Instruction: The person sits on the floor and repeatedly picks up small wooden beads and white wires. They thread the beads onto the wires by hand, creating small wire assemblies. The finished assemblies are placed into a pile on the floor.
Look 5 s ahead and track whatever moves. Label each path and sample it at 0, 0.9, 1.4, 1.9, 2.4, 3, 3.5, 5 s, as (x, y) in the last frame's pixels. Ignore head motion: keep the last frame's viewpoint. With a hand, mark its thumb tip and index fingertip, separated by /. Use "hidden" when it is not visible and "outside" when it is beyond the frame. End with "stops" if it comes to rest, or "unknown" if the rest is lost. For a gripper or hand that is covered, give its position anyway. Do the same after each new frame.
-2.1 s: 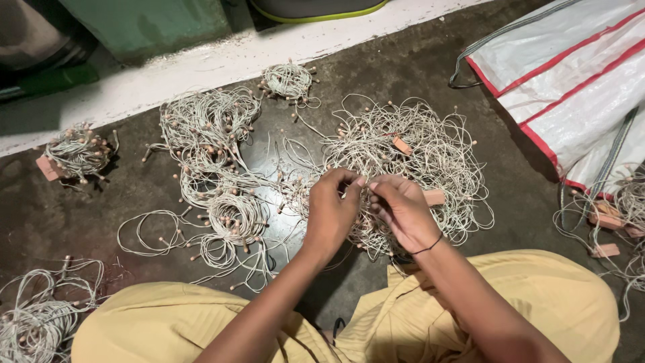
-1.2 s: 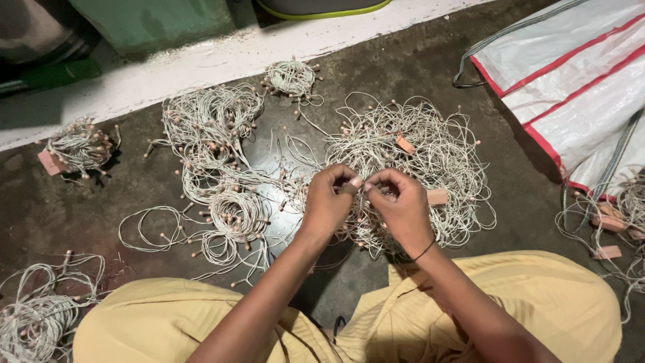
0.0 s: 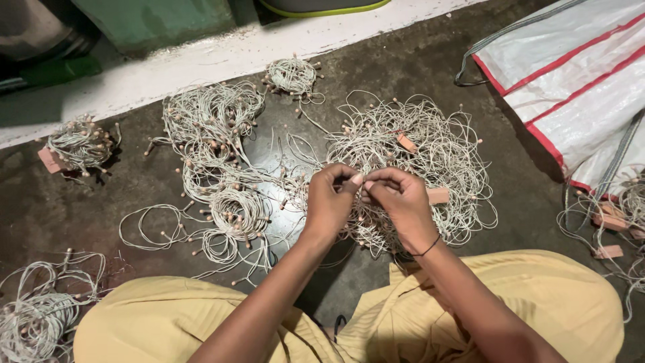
left hand: (362, 177)/(361, 180) (371, 171)/(360, 175) (365, 178)/(367, 173) (366, 180)/(365, 172) (360, 177)/(360, 166) (363, 185)/(360, 177) (366, 181)/(364, 177) (362, 182)/(359, 185)
right hand: (369, 185)/(365, 180) (373, 185)/(380, 180) (377, 181)/(380, 177) (377, 180)/(375, 177) (376, 183)/(366, 174) (381, 185)/(377, 173) (382, 181)/(380, 171) (372, 175)/(371, 175)

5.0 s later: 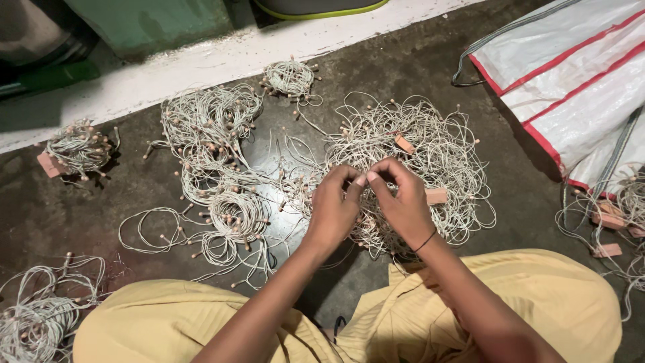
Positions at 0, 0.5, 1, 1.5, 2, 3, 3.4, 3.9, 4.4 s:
left hand: (360, 183)/(358, 186) (355, 186)/(357, 182) (354, 179)/(351, 180) (351, 180)/(350, 180) (348, 184)/(353, 179) (354, 176)/(351, 180) (357, 168)/(352, 184) (365, 175)/(357, 181) (365, 185)/(362, 179)

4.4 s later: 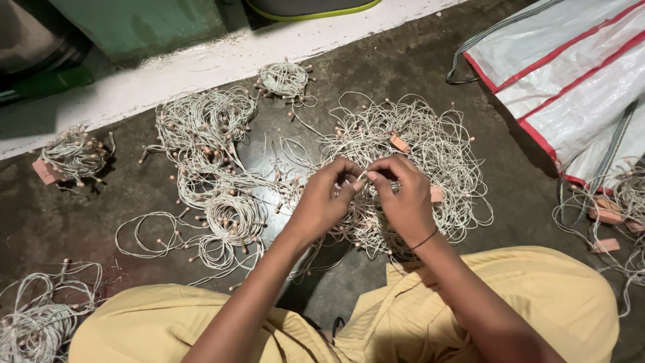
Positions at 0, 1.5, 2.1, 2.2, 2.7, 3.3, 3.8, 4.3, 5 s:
left hand: (362, 183)/(359, 177) (359, 174)/(356, 176) stops
right hand: (371, 175)/(372, 170) (369, 176)/(365, 178) (367, 180)/(368, 175) (366, 180)/(367, 176) (367, 182)/(363, 182) (362, 183)/(364, 175) (364, 176)/(364, 171) (369, 172)/(371, 176) (363, 177)/(367, 168)

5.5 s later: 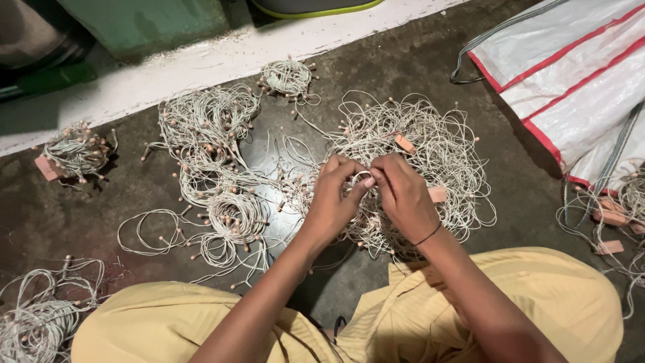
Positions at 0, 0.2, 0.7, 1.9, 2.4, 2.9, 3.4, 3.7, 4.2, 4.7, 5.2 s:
left hand: (372, 184)/(366, 176) (366, 174)/(363, 179) (359, 169)/(358, 174) (354, 170)/(349, 179) (357, 172)/(352, 178) (355, 171)/(352, 175) (356, 181)/(354, 179) (358, 178)/(355, 178) (360, 174)/(355, 173) (359, 179)/(353, 174) (352, 177)/(344, 176)
right hand: (375, 170)/(376, 170) (373, 166)/(375, 167) (366, 173)/(364, 174) (362, 184)/(362, 175) (361, 176)/(365, 173) (361, 174)/(365, 176) (370, 177)/(367, 186) (373, 176)/(366, 182) (369, 177)/(369, 180) (368, 178)/(371, 177) (360, 193)/(363, 179)

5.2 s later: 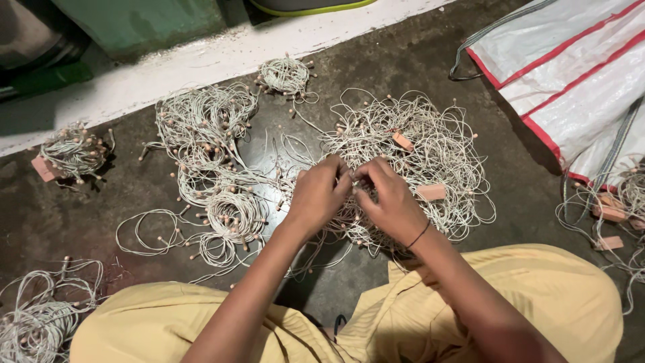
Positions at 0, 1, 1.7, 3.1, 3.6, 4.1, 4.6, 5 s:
white beaded wire strand: (353, 182) (351, 178) (357, 173) (358, 166) (356, 171) (341, 193) (354, 181) (375, 166)
left hand: (349, 176)/(340, 175) (348, 169)/(341, 164) (351, 170)/(343, 168) (333, 163)/(328, 150) (344, 174)/(339, 169) (108, 187)/(103, 184) (178, 147)/(170, 149) (363, 190)/(356, 166)
right hand: (356, 191)/(360, 177) (355, 184)/(353, 178) (362, 175)/(360, 178) (372, 166)/(370, 167) (363, 172)/(360, 162) (347, 197)/(348, 192) (358, 184)/(356, 172) (383, 164)/(380, 166)

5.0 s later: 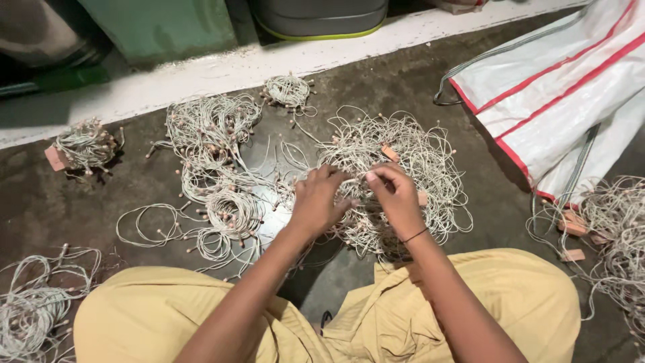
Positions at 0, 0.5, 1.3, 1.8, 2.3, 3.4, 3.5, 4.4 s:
white beaded wire strand: (363, 178) (358, 168) (358, 191) (364, 189) (364, 203) (349, 198) stops
left hand: (351, 200)/(346, 179) (332, 166)/(334, 164) (355, 210)/(348, 209) (357, 199)/(354, 193) (362, 222)/(357, 220) (344, 193)/(342, 191) stops
right hand: (370, 177)/(367, 179) (389, 163)/(383, 169) (368, 183)/(364, 175) (371, 191)/(369, 183) (365, 201)/(366, 193) (359, 196)/(358, 191) (359, 198)/(358, 194) (356, 197)/(356, 188)

